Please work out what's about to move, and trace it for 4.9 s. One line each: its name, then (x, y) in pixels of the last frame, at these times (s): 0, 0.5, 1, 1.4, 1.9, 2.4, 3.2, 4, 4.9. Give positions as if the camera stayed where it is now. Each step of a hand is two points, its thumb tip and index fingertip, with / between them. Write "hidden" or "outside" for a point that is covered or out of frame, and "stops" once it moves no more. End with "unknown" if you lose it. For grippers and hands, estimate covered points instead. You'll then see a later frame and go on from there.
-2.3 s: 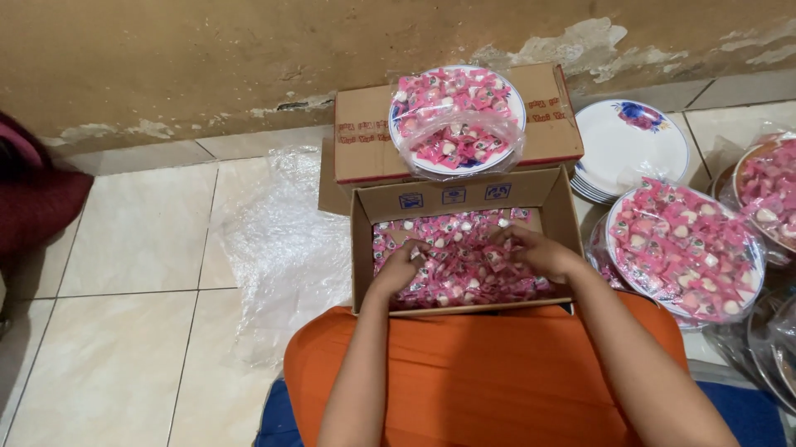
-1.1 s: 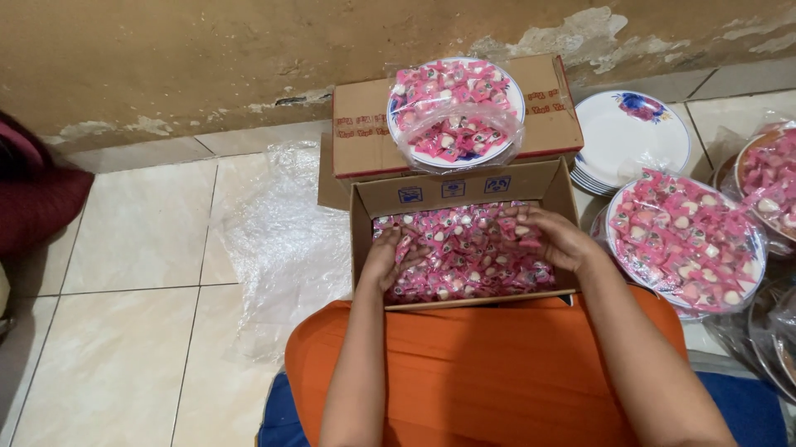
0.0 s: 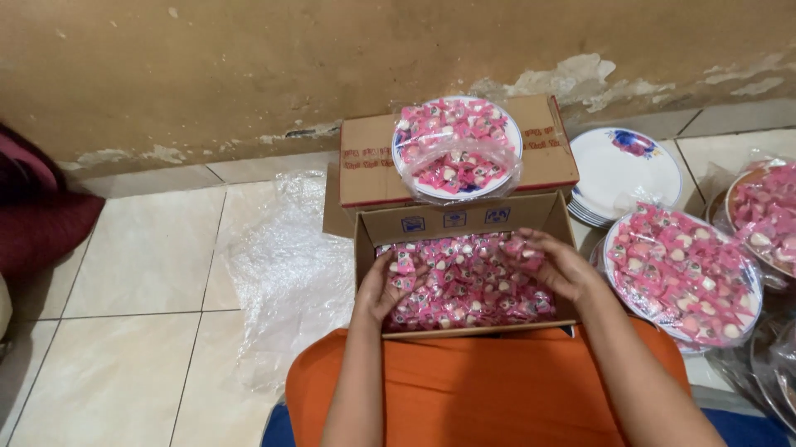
handful of pink wrapped candies: (524, 255) (466, 172) hidden hidden hidden hidden hidden hidden hidden
handful of pink wrapped candies: (404, 268) (400, 267) (400, 267) (408, 211) (440, 179) hidden hidden hidden hidden
left hand: (392, 251)/(398, 257) (389, 252)/(391, 254) (389, 251)/(391, 250) (408, 206)/(404, 198) (471, 209)/(472, 188) (432, 317)/(421, 289) (437, 328)/(435, 308) (413, 258)/(432, 265) (445, 298)/(442, 281)
right hand: (529, 245)/(521, 231) (476, 183)/(456, 180) (453, 183)/(444, 168) (539, 261)/(534, 259) (528, 283)/(522, 278) (507, 293)/(505, 260) (516, 282)/(503, 270) (525, 257)/(508, 250) (518, 265)/(505, 258)

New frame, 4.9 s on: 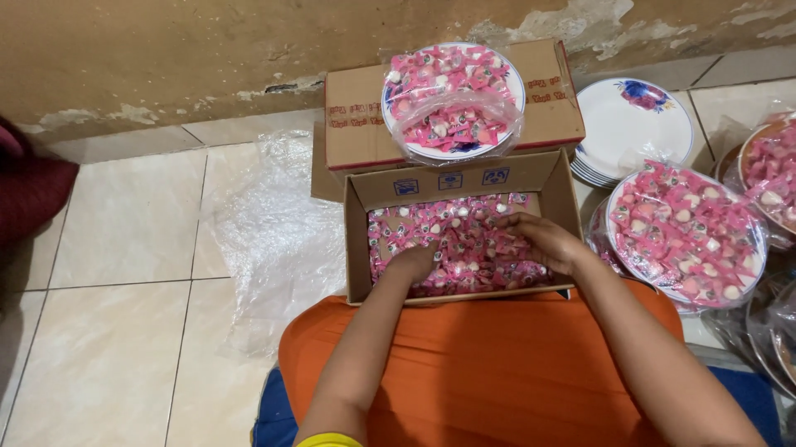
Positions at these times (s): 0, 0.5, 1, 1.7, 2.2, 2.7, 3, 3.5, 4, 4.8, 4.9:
handful of pink wrapped candies: (517, 241) (517, 240) (521, 203) (448, 128) hidden hidden hidden hidden hidden hidden hidden
handful of pink wrapped candies: hidden hidden (409, 251) (399, 239) (381, 230) (445, 129) (451, 110) hidden hidden hidden hidden
left hand: (436, 265)/(433, 247) (431, 279)/(431, 267) (409, 260)/(410, 247) (407, 251)/(406, 239) (392, 230)/(392, 227) (450, 143)/(452, 124) (467, 130)/(461, 107) (438, 292)/(432, 267) (408, 225)/(414, 226) (417, 281)/(413, 269) (417, 283)/(414, 269)
right hand: (509, 231)/(497, 224) (515, 229)/(502, 222) (518, 204)/(519, 195) (426, 144)/(432, 130) (452, 168)/(441, 142) (541, 211)/(535, 203) (536, 233)/(526, 221) (465, 278)/(466, 252) (491, 221)/(484, 217) (503, 196)/(487, 208) (507, 197)/(488, 209)

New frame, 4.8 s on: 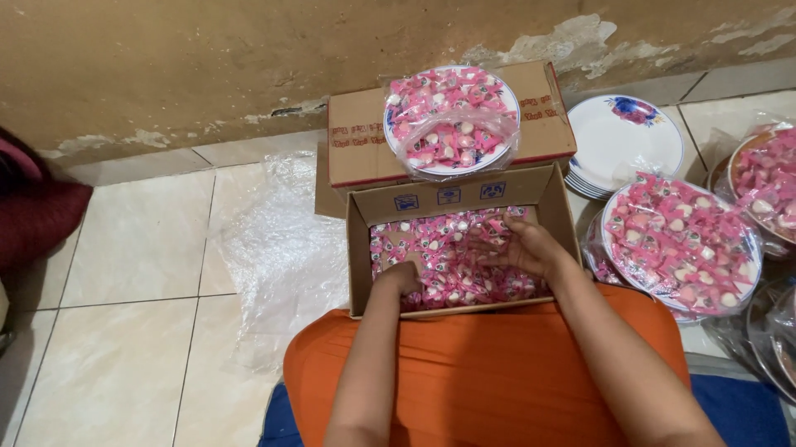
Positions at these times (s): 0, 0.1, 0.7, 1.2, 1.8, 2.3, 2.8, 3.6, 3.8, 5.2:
handful of pink wrapped candies: (500, 233) (500, 234) (507, 228) (518, 199) (460, 142) hidden hidden hidden hidden hidden
handful of pink wrapped candies: hidden hidden (407, 275) (399, 253) (392, 243) (390, 242) (402, 219) (451, 136) hidden hidden
left hand: (421, 294)/(417, 282) (420, 296)/(418, 283) (417, 283)/(414, 282) (403, 246)/(412, 232) (389, 238)/(394, 228) (387, 232)/(391, 222) (406, 211)/(410, 200) (484, 145)/(481, 138) (484, 150)/(478, 132) (427, 282)/(433, 265)
right hand: (504, 209)/(488, 221) (507, 210)/(489, 222) (516, 204)/(495, 216) (518, 194)/(517, 183) (439, 168)/(438, 152) (440, 155)/(438, 140) (593, 180)/(554, 176) (544, 191)/(509, 206) (542, 193)/(507, 209) (497, 244)/(488, 221)

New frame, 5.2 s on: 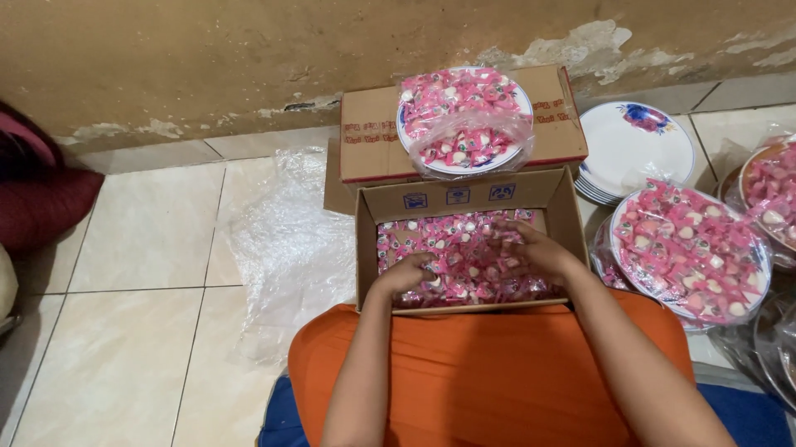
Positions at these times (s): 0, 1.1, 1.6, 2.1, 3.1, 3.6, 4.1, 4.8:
handful of pink wrapped candies: (510, 246) (487, 145) (467, 140) hidden hidden hidden hidden hidden
handful of pink wrapped candies: (425, 267) (402, 241) (405, 241) (404, 238) (449, 140) hidden hidden hidden
left hand: (432, 280)/(438, 263) (410, 243)/(402, 227) (413, 243)/(407, 226) (414, 241)/(408, 224) (468, 159)/(479, 142) (474, 163)/(485, 139) (440, 261)/(442, 236) (426, 258)/(436, 240)
right hand: (504, 243)/(496, 221) (488, 152)/(473, 136) (451, 154)/(454, 144) (434, 188)/(430, 159) (535, 210)/(524, 190) (518, 216)/(507, 210) (501, 239)/(497, 217) (505, 256)/(495, 244)

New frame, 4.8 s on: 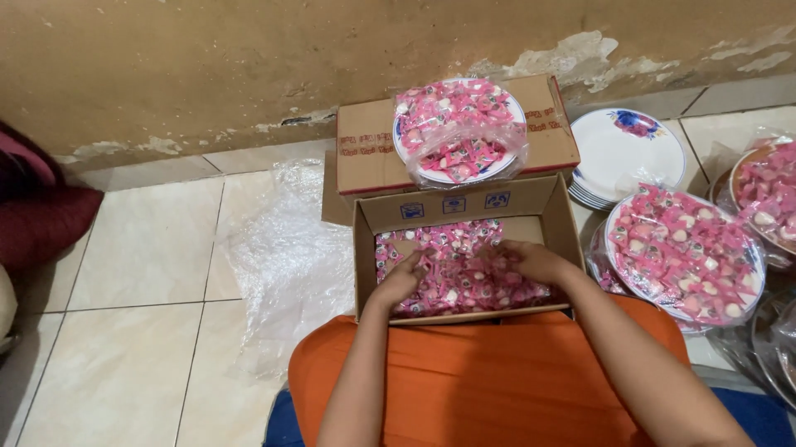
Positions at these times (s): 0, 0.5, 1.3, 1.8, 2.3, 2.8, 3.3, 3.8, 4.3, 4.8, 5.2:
handful of pink wrapped candies: (500, 260) (518, 248) (516, 241) (510, 239) (512, 236) (469, 150) (469, 145) hidden hidden hidden hidden
handful of pink wrapped candies: (420, 266) (403, 261) (407, 263) (402, 257) (393, 250) (393, 255) (390, 251) (394, 256) (414, 200) (446, 149) hidden
left hand: (424, 270)/(433, 251) (399, 256)/(397, 235) (401, 254)/(404, 235) (390, 250)/(395, 238) (398, 256)/(389, 240) (388, 251)/(385, 246) (392, 253)/(389, 247) (392, 252)/(386, 245) (420, 206)/(420, 181) (480, 169)/(472, 145) (481, 175)/(476, 141)
right hand: (502, 266)/(491, 254) (522, 234)/(515, 217) (527, 218)/(509, 218) (530, 226)/(510, 208) (520, 223)/(510, 219) (444, 177)/(449, 151) (444, 170)/(448, 147) (444, 171)/(453, 147) (550, 226)/(544, 230) (547, 217)/(535, 231) (534, 226)/(530, 242)

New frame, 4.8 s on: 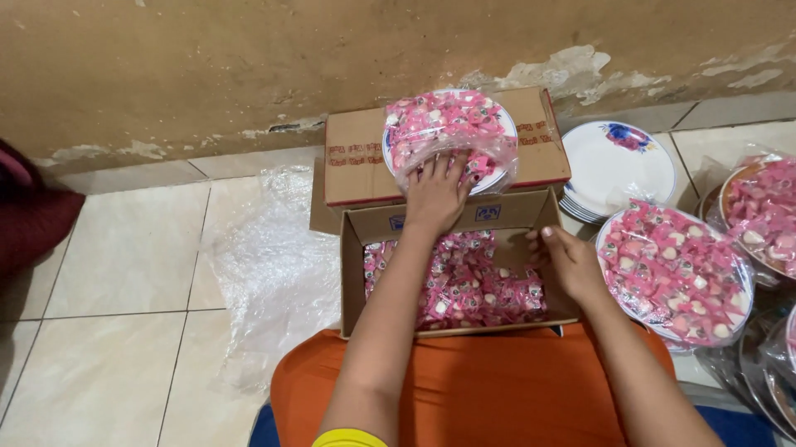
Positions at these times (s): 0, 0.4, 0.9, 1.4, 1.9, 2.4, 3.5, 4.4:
handful of pink wrapped candies: hidden hidden hidden (481, 301) (504, 257) (506, 249) (510, 249) (510, 244)
handful of pink wrapped candies: hidden hidden hidden (424, 304) (399, 269) (400, 270) (397, 270) (403, 291)
left hand: (471, 179)/(464, 155) (472, 187)/(467, 153) (438, 281)/(434, 258) (407, 317)/(427, 298) (398, 270)/(404, 259) (395, 268)/(404, 261) (375, 247)/(398, 262) (403, 305)/(405, 301)
right hand: (538, 231)/(526, 244) (525, 239)/(521, 255) (489, 268)/(483, 244) (497, 307)/(476, 294) (506, 251)/(501, 241) (510, 252)/(504, 237) (531, 227)/(502, 235) (535, 222)/(504, 229)

